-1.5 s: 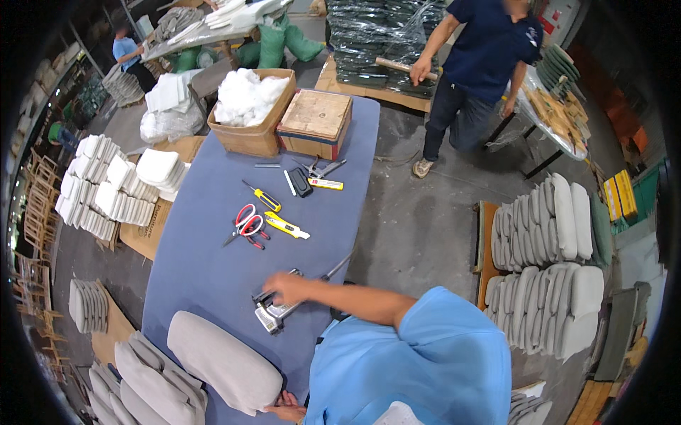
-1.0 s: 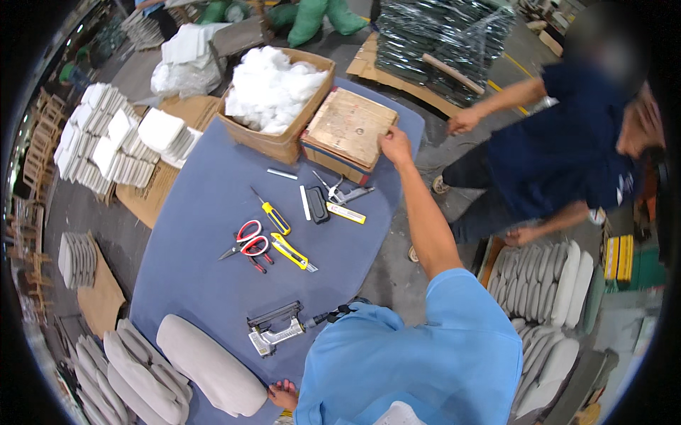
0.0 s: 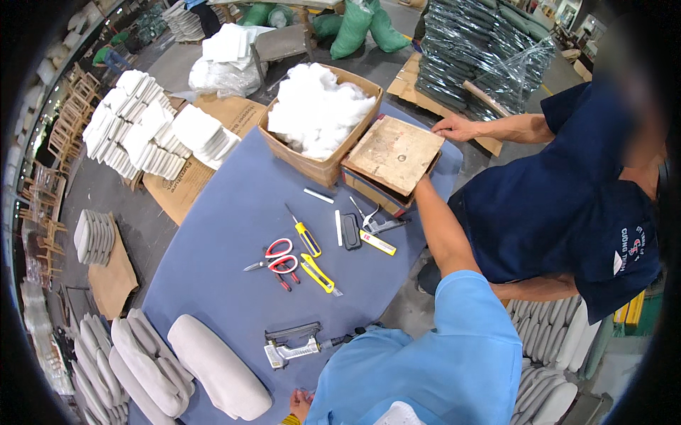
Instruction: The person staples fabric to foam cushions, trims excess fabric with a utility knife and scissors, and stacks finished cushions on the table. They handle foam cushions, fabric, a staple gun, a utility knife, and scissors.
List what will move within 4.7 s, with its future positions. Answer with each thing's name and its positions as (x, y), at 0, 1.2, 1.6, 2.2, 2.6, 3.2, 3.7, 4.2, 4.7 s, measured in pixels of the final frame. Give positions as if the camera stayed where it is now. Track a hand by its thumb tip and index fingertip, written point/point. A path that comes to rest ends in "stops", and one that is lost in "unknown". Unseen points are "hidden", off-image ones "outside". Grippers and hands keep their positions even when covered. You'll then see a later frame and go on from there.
square wooden box lid: (394, 154) (373, 208) stops
left hand: (290, 391)/(291, 390) (311, 384)/(308, 381) (288, 410)/(288, 405) (243, 395)/(249, 383) (244, 395)/(251, 382) (250, 392)/(261, 380) (250, 393)/(257, 382) stops
right hand: (392, 162)/(400, 153) (490, 103)/(492, 96) (498, 122)/(495, 113) unknown

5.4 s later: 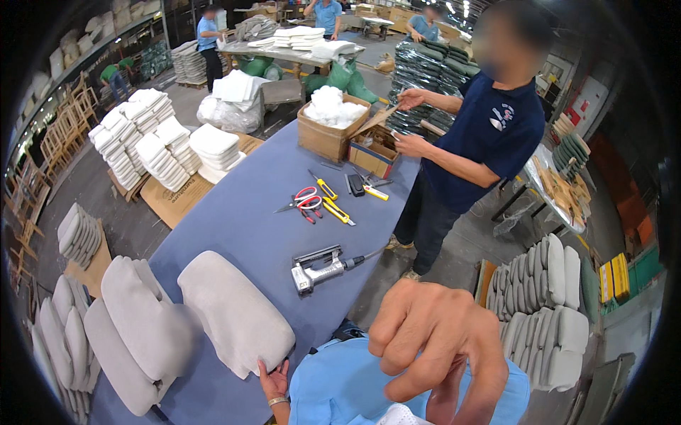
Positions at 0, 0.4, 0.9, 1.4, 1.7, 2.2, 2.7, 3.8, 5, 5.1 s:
right hand: outside outside outside outside outside/(459, 420) (469, 422)/(492, 420) (469, 416)/outside (431, 421)/(423, 399) (398, 399)/(383, 396) (395, 390)/(375, 390)

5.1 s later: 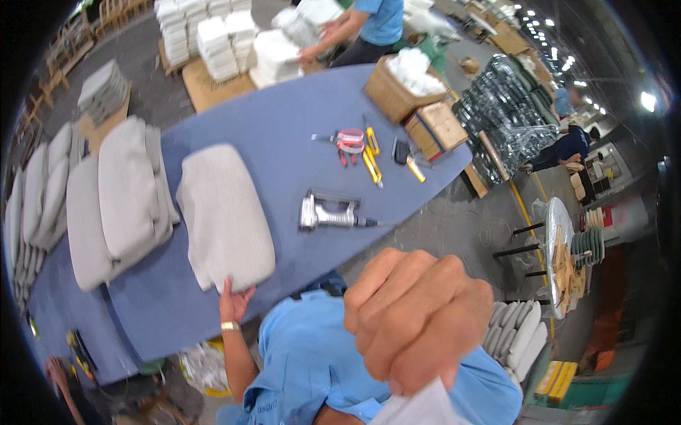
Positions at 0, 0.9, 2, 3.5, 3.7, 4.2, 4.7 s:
grey fabric-covered cushion: (226, 218) (226, 218) (221, 222) (280, 227) (280, 226) (277, 232) (328, 236)
silver pneumatic staple gun: (329, 212) (329, 212) (329, 212) (327, 196) (346, 179) (377, 177) (377, 177)
left hand: (226, 277)/(234, 271) (259, 290)/(261, 286) (223, 265)/(220, 267) (290, 308)/(264, 295) (288, 308)/(263, 297) (293, 312)/(266, 305) (327, 319)/(286, 305)
right hand: (436, 397)/(391, 385) (382, 254)/(375, 247) (373, 234)/(375, 234) (332, 226)/(325, 205) (315, 193)/(316, 175) (285, 156)/(293, 165) (384, 126)/(369, 127)

